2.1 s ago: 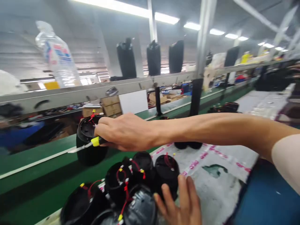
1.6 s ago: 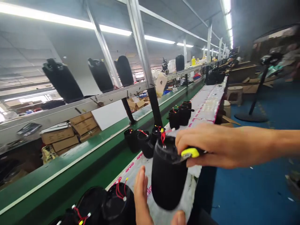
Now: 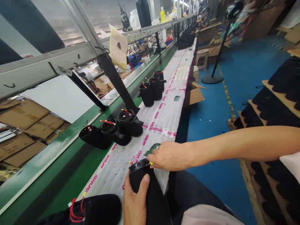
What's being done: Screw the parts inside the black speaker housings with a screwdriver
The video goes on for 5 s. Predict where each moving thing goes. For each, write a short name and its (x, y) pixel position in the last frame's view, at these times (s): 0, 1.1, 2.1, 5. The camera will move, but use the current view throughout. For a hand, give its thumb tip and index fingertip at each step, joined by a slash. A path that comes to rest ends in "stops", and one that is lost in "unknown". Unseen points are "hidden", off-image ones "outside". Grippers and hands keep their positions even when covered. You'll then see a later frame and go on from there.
yellow and black hand tool: (151, 162) (154, 155) (161, 159) (131, 147)
black speaker housing with wires: (149, 193) (144, 188) (151, 175) hidden
black speaker housing with wires: (95, 137) (95, 137) (95, 137) (138, 175)
left hand: (143, 171)/(134, 167) (142, 169)/(126, 165) (155, 169)/(137, 160) (138, 195)/(116, 183)
right hand: (152, 169)/(153, 160) (153, 162)/(153, 156) (163, 164)/(166, 161) (134, 174)/(138, 154)

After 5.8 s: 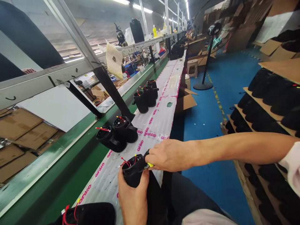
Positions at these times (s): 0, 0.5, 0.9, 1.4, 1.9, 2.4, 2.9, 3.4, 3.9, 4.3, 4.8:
yellow and black hand tool: (150, 165) (152, 164) (151, 164) (154, 160) (152, 165) (153, 166) (153, 167) (151, 164) (150, 160) (149, 165) (149, 167)
left hand: (143, 166)/(128, 162) (147, 165)/(132, 159) (148, 164)/(135, 160) (148, 164)/(133, 159) (150, 165)/(134, 159) (150, 165)/(131, 160) (151, 166)/(131, 161) (151, 162)/(132, 158) (148, 164)/(130, 160) (150, 163)/(131, 159) (152, 161)/(131, 160)
right hand: (150, 168)/(153, 161) (156, 158)/(157, 159) (160, 156)/(159, 159) (153, 165)/(153, 158) (155, 163)/(157, 161) (158, 161)/(158, 162) (159, 161)/(158, 163) (155, 160)/(155, 160) (153, 164)/(151, 159) (155, 161)/(154, 160) (163, 159)/(159, 162)

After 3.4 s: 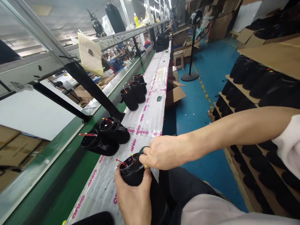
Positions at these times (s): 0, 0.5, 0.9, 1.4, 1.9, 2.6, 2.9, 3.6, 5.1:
yellow and black hand tool: (145, 166) (142, 162) (143, 167) (143, 169) (144, 152) (140, 166) (142, 167) (139, 153) (140, 158)
black speaker housing with wires: (142, 184) (141, 189) (141, 187) (142, 184) (140, 190) (139, 190) (138, 190) (140, 190) (136, 180)
left hand: (145, 163)/(125, 163) (141, 167)/(122, 165) (143, 166)/(124, 164) (146, 162)/(124, 165) (135, 171)/(119, 168) (135, 168)/(121, 164) (138, 168)/(122, 165) (138, 166)/(120, 166) (138, 165)/(119, 163)
right hand: (149, 161)/(148, 160) (146, 167)/(144, 161) (149, 162)/(148, 161) (156, 158)/(153, 162) (143, 161)/(144, 154) (143, 170)/(144, 161) (146, 165)/(146, 161) (138, 167)/(135, 156) (142, 159)/(145, 154)

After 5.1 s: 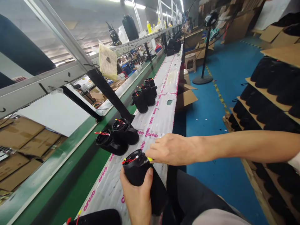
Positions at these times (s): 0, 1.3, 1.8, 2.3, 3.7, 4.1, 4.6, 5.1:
yellow and black hand tool: (150, 159) (147, 161) (145, 161) (146, 163) (145, 169) (140, 170) (145, 168) (151, 167)
left hand: (147, 166)/(129, 162) (140, 165)/(122, 163) (139, 165)/(125, 159) unknown
right hand: (151, 160)/(154, 156) (152, 153)/(150, 155) (146, 160)/(145, 156) (146, 161)/(148, 157) (148, 174)/(150, 169) (152, 172)/(153, 174) (157, 167)/(154, 169) (153, 169)/(153, 163)

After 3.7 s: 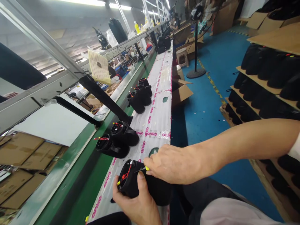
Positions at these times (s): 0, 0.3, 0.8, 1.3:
yellow and black hand tool: (147, 168) (142, 170) (147, 168) (153, 165)
left hand: (138, 170)/(115, 177) (139, 169)/(115, 178) (136, 167)/(116, 171) (140, 164)/(121, 164)
right hand: (151, 173)/(152, 168) (154, 170)/(155, 173) (159, 165)/(156, 167) (154, 167)/(154, 162)

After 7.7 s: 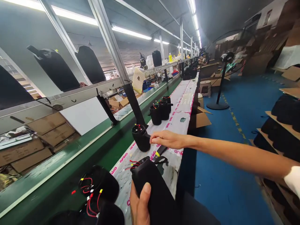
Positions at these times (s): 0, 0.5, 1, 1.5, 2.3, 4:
yellow and black hand tool: (161, 151) (162, 148) (157, 170) (159, 169) (158, 170) hidden
right hand: (155, 149)/(151, 147) (165, 151)/(160, 148) (160, 172)/(161, 167) (165, 166)/(166, 165) (160, 173)/(162, 167) unknown

